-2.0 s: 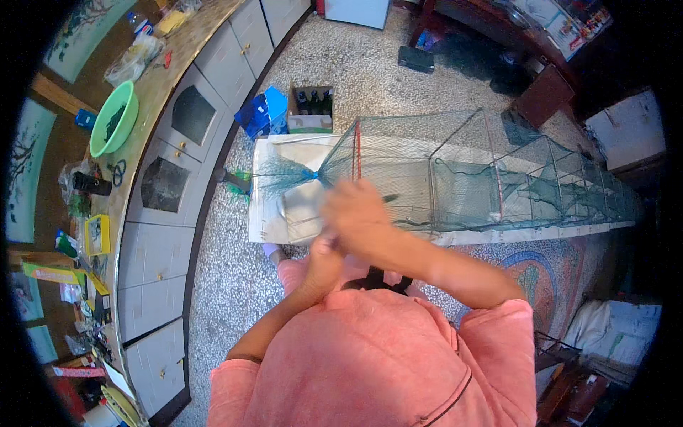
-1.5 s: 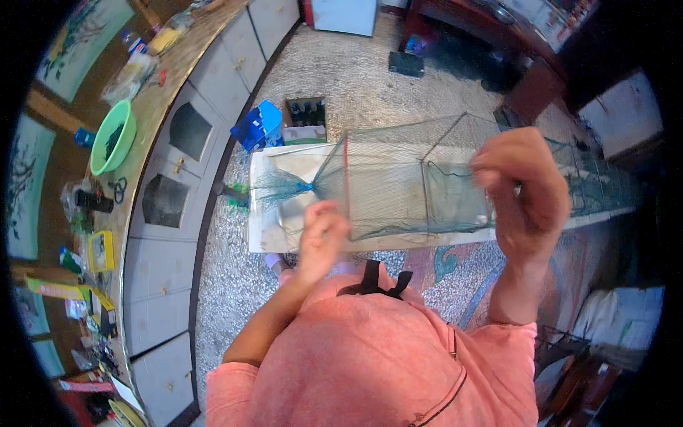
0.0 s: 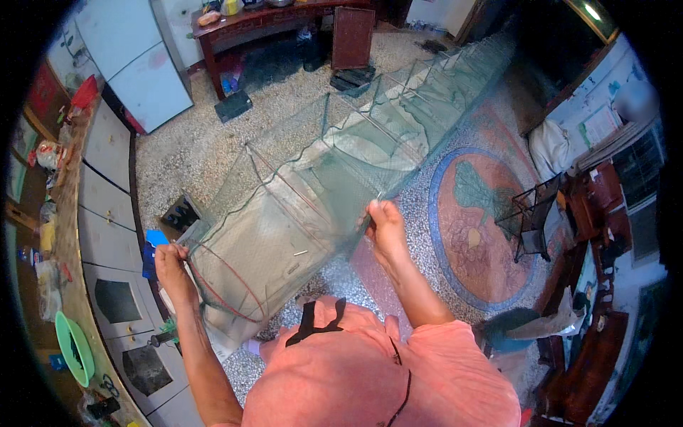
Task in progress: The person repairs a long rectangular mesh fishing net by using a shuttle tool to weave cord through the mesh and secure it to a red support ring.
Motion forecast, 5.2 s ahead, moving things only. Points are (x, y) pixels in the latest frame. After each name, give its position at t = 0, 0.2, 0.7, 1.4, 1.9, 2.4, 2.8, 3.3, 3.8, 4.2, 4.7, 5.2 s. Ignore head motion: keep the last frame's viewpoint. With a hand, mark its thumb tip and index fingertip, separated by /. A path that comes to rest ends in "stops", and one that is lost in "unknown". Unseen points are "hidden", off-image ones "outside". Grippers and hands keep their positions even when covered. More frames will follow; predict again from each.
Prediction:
long green mesh fishing net trap: (336, 181) (339, 179) (289, 214) (277, 209) (274, 207) (276, 210) (291, 200) (284, 206) (278, 207) (275, 209) (277, 208) (291, 200)
dark netting shuttle with cord: (376, 205) (385, 228) (310, 234) (207, 240) (197, 249) (198, 255) (190, 235) (167, 134) (195, 241) (205, 265) (207, 268) hidden
left hand: (168, 243)/(174, 252) (175, 250)/(182, 254) (181, 253)/(188, 253) (205, 270)/(207, 269) (203, 281)/(206, 279) (213, 275)/(219, 278) (207, 269)/(202, 256) (203, 256)/(200, 247) (215, 288)/(218, 285) (220, 285)/(223, 282) (214, 295)/(214, 292) (223, 290)/(214, 281)
right hand: (371, 202)/(366, 207) (385, 220)/(377, 227) (248, 178)/(247, 178) (209, 232)/(206, 229) (195, 254)/(193, 253) (199, 268)/(194, 260) (151, 310)/(150, 303) (102, 39)/(124, 39) (220, 247)/(216, 247) (201, 271)/(194, 267) (207, 278)/(202, 273) (158, 357)/(154, 345)

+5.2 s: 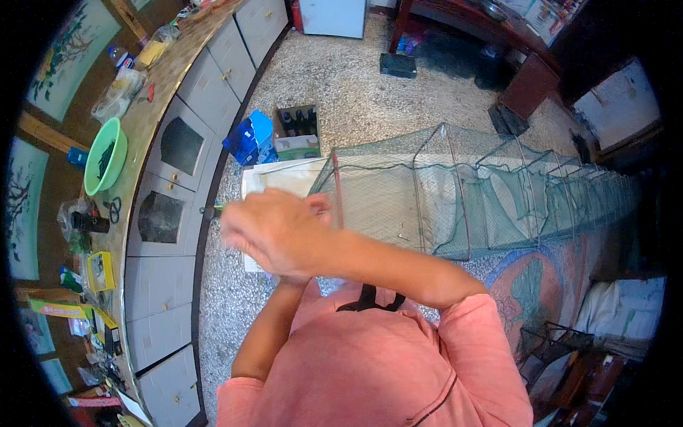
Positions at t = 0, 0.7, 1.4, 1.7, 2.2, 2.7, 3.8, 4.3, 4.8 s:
long green mesh fishing net trap: (454, 197) (453, 200) (448, 207) (443, 208) (449, 206) (455, 200) (446, 205) (448, 204) (488, 216)
dark netting shuttle with cord: hidden hidden (383, 212) (383, 209) (382, 204) hidden hidden (388, 225) (388, 229)
left hand: (330, 219)/(327, 204) (334, 250)/(339, 245) (334, 262)/(336, 260) (324, 252)/(328, 246) (335, 254)/(335, 250) (325, 248)/(318, 229) (340, 273)/(346, 269) (343, 269)/(346, 266) (346, 260)/(342, 240)
right hand: (233, 242)/(240, 228) (382, 216)/(376, 213) (345, 231)/(337, 224) (346, 228)/(344, 223) (341, 237)/(340, 228) (265, 277)/(272, 264) (381, 245)/(371, 241) (344, 260)/(342, 252) (420, 196)/(396, 172)

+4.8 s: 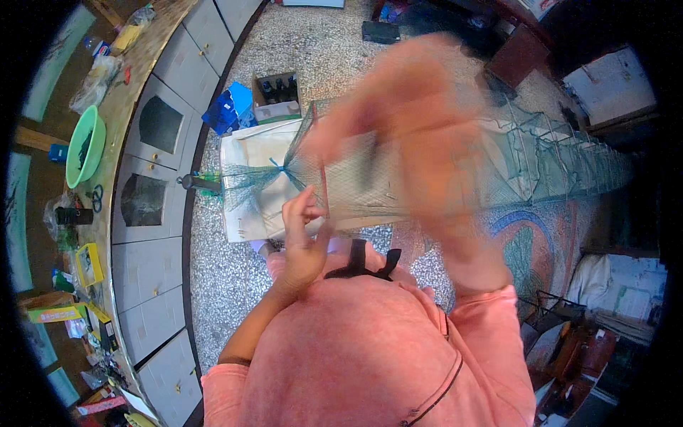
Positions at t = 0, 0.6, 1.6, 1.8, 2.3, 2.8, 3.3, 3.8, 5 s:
long green mesh fishing net trap: (482, 169) (450, 157) (479, 161) (445, 155) (435, 156) (444, 141) (435, 144) (438, 147) (444, 142)
dark netting shuttle with cord: (376, 155) (479, 242) (492, 222) (496, 259) (435, 180) (365, 112) (327, 117) (322, 122) (346, 128)
left hand: (332, 219)/(326, 197) (327, 210)/(326, 211) (311, 98)/(308, 110) (309, 107)/(312, 115) (314, 150)/(316, 148) (319, 141)/(322, 143) (311, 151)/(315, 150) (315, 155)/(316, 158) (316, 165)/(323, 161)
right hand: (412, 114)/(382, 90) (505, 226)/(493, 229) (511, 200)/(503, 202) (524, 232)/(518, 232) (418, 90)/(416, 92) (357, 112)/(358, 113) (319, 120)/(318, 116) (312, 131)/(315, 123) (366, 129)/(362, 126)

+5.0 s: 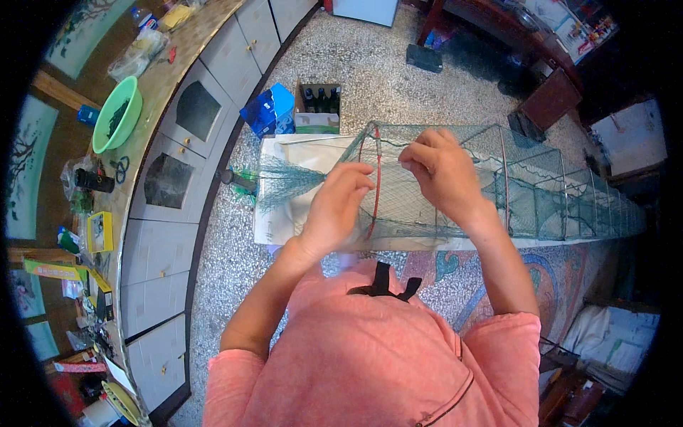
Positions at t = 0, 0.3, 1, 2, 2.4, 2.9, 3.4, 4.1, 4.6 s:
dark netting shuttle with cord: (396, 159) (403, 162) (383, 174) (542, 156) (462, 179) (413, 194) (388, 201) (416, 151) hidden
left hand: (364, 189)/(371, 187) (364, 191)/(369, 189) (337, 192)/(343, 188) (392, 192)/(395, 161) (361, 224)/(370, 220) (365, 223)/(367, 218) (362, 228)/(361, 209) (338, 229)/(348, 220) (367, 222)/(354, 194)
right hand: (414, 163)/(412, 160) (388, 163)/(390, 154) (373, 172)/(370, 167) (628, 126)/(594, 103) (421, 195)/(417, 189) (370, 202)/(370, 195) (331, 210)/(330, 200) (376, 199)/(368, 194) (298, 255)/(296, 246)

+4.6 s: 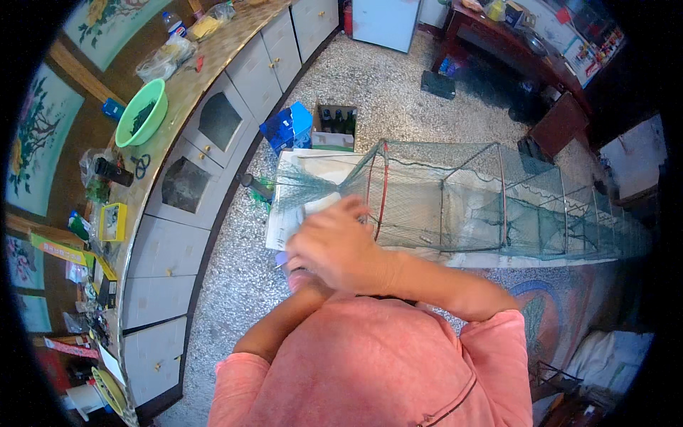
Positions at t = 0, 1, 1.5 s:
left hand: (378, 227)/(368, 200) (362, 261)/(372, 256) (377, 254)/(381, 250)
right hand: (312, 244)/(312, 235) (425, 228)/(420, 224) (381, 240)/(381, 229)

